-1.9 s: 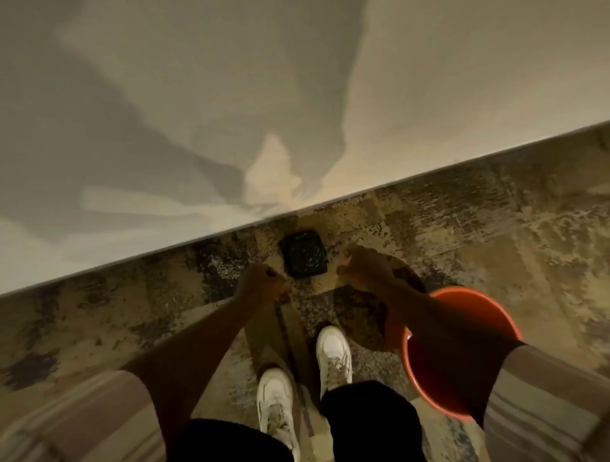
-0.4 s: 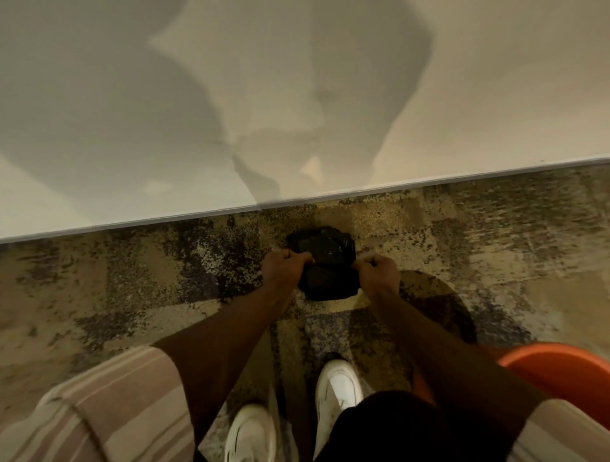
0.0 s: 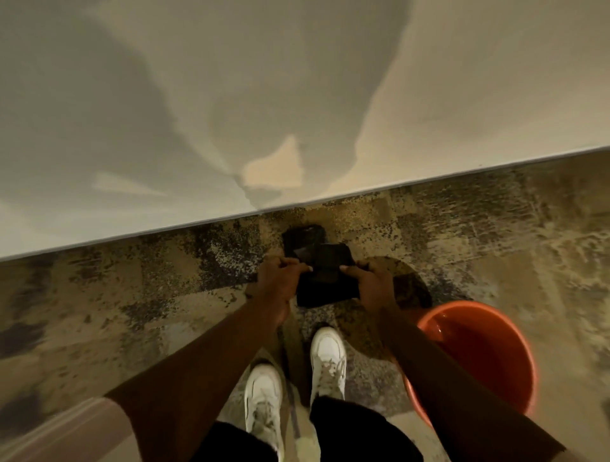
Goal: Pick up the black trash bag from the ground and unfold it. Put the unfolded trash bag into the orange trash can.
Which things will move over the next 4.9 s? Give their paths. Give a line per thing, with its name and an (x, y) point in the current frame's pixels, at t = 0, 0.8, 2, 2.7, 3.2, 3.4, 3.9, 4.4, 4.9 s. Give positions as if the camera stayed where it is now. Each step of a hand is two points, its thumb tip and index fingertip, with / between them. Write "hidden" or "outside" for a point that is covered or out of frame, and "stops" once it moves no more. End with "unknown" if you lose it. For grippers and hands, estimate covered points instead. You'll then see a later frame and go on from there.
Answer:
right hand: (341, 270)/(345, 273) outside unknown

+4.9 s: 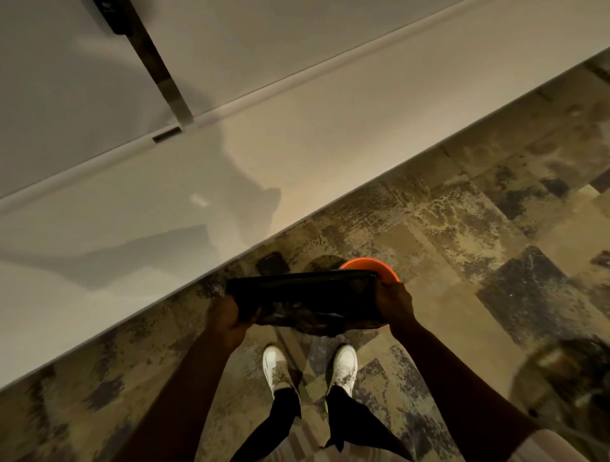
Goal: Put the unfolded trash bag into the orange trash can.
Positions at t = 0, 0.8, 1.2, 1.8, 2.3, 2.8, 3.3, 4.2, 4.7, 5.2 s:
black trash bag: (307, 300) (386, 307) (392, 295) (376, 286) (368, 301) (364, 305) (363, 307) (367, 299) (367, 296) (367, 292)
left hand: (248, 297)/(252, 294) (322, 284)/(330, 298) (336, 271)/(335, 285) (334, 264)/(341, 276) (329, 279)/(326, 289) (326, 286)/(321, 292) (327, 291)/(323, 295) (332, 272)/(332, 274) (341, 263)/(342, 260) (349, 258)/(352, 256)
right hand: (376, 276)/(370, 288) (458, 279)/(446, 309) (460, 280)/(450, 301) (429, 283)/(422, 307) (412, 296)/(404, 317) (405, 305)/(395, 321) (403, 309)/(392, 323) (405, 289)/(397, 301) (405, 285)/(400, 281) (396, 271)/(398, 276)

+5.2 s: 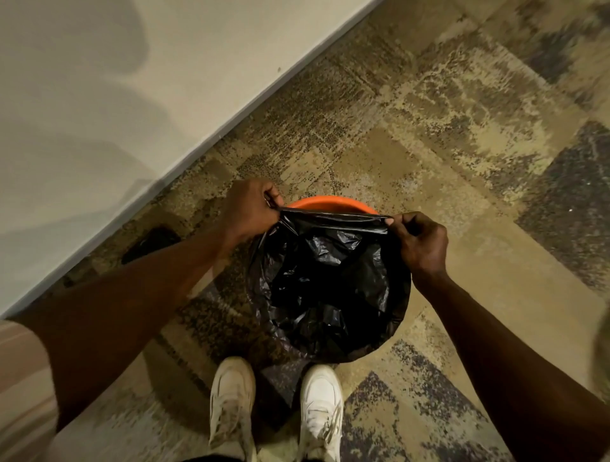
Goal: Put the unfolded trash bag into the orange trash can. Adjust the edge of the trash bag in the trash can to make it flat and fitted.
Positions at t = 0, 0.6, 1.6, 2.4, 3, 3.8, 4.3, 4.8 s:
orange trash can: (331, 206) (331, 206) (331, 206) (331, 206) (331, 206) (331, 284) stops
left hand: (275, 213)/(280, 207) (281, 211)/(278, 209) (275, 212)/(278, 216) (266, 216)/(247, 252) (263, 260)/(254, 274) (263, 287)/(259, 291) (260, 291)/(257, 291) (269, 303)/(250, 293)
right hand: (388, 219)/(393, 229) (383, 218)/(379, 222) (380, 223)/(380, 225) (421, 212)/(411, 230) (407, 277)/(401, 286) (376, 224)/(378, 233) (384, 238)/(372, 250) (388, 247)/(391, 247)

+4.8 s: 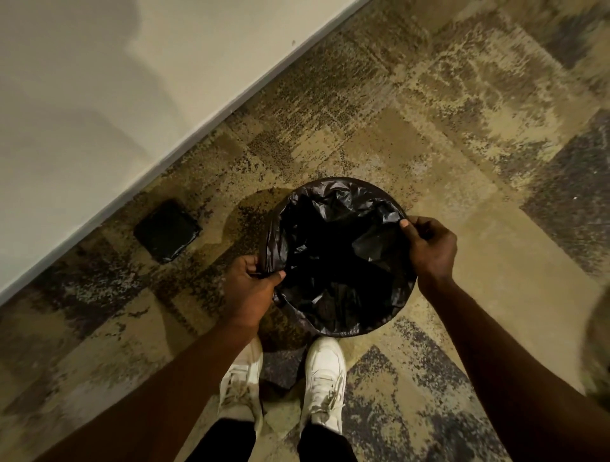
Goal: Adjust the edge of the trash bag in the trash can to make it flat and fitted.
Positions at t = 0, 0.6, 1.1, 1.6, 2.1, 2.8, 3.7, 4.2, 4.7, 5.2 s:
left hand: (284, 272)/(265, 263) (323, 306)/(300, 260) (319, 308)/(283, 273) (355, 350)/(316, 302) (321, 280)/(296, 266) (289, 270)/(275, 276) (292, 277)/(274, 290) (292, 278)/(275, 286) (289, 279)/(277, 286) (289, 273)/(281, 276)
right hand: (401, 222)/(403, 223) (337, 265)/(328, 237) (351, 263)/(357, 237) (349, 294)/(365, 276) (392, 274)/(411, 264) (421, 267)/(405, 267) (392, 215)/(384, 219) (395, 216)/(388, 225) (389, 191)/(394, 206) (427, 193)/(411, 209)

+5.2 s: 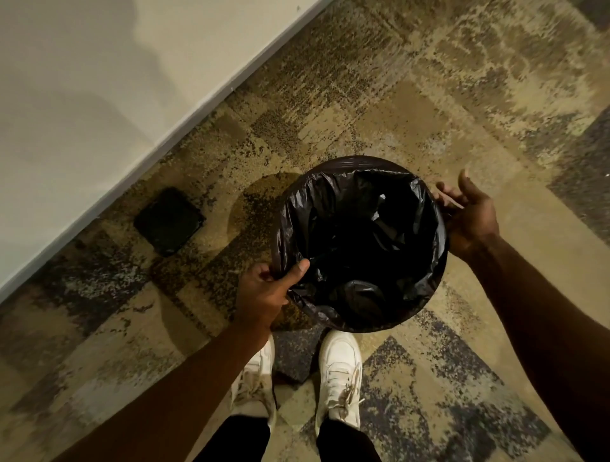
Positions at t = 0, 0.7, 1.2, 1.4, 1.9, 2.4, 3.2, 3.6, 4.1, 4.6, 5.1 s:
black trash bag: (360, 243) (361, 246) (365, 247) (362, 246) (362, 247) (363, 248) (330, 233) (235, 162) (192, 99) stops
orange trash can: (360, 243) (359, 246) (363, 246) (360, 246) (361, 246) (361, 247) (330, 232) (240, 163) (196, 101) (194, 102) (190, 102)
left hand: (304, 264)/(294, 268) (291, 217)/(286, 221) (296, 251)/(287, 254) (301, 272)/(298, 265) (288, 259)/(294, 260) (292, 237)/(272, 226) (254, 237)/(240, 222) (170, 204)/(149, 188) (152, 157)/(127, 143) (152, 156)/(132, 147) (149, 152)/(128, 144)
right hand: (457, 171)/(438, 189) (436, 257)/(417, 247) (427, 307)/(427, 296) (408, 307)/(402, 294) (409, 311)/(398, 292) (435, 291)/(434, 280) (407, 264)/(409, 260) (333, 160)/(336, 162) (285, 80)/(285, 85) (276, 77)/(274, 80) (272, 79)/(270, 83)

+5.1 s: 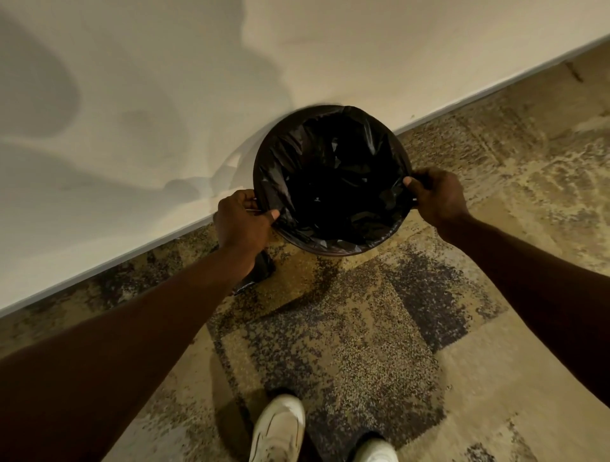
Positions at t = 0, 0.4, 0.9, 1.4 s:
left hand: (279, 210)/(261, 197) (274, 209)/(261, 196) (273, 214)/(263, 202) (275, 200)/(270, 235)
right hand: (406, 178)/(402, 180) (403, 175)/(400, 175) (406, 175)/(405, 173) (409, 209)/(415, 205)

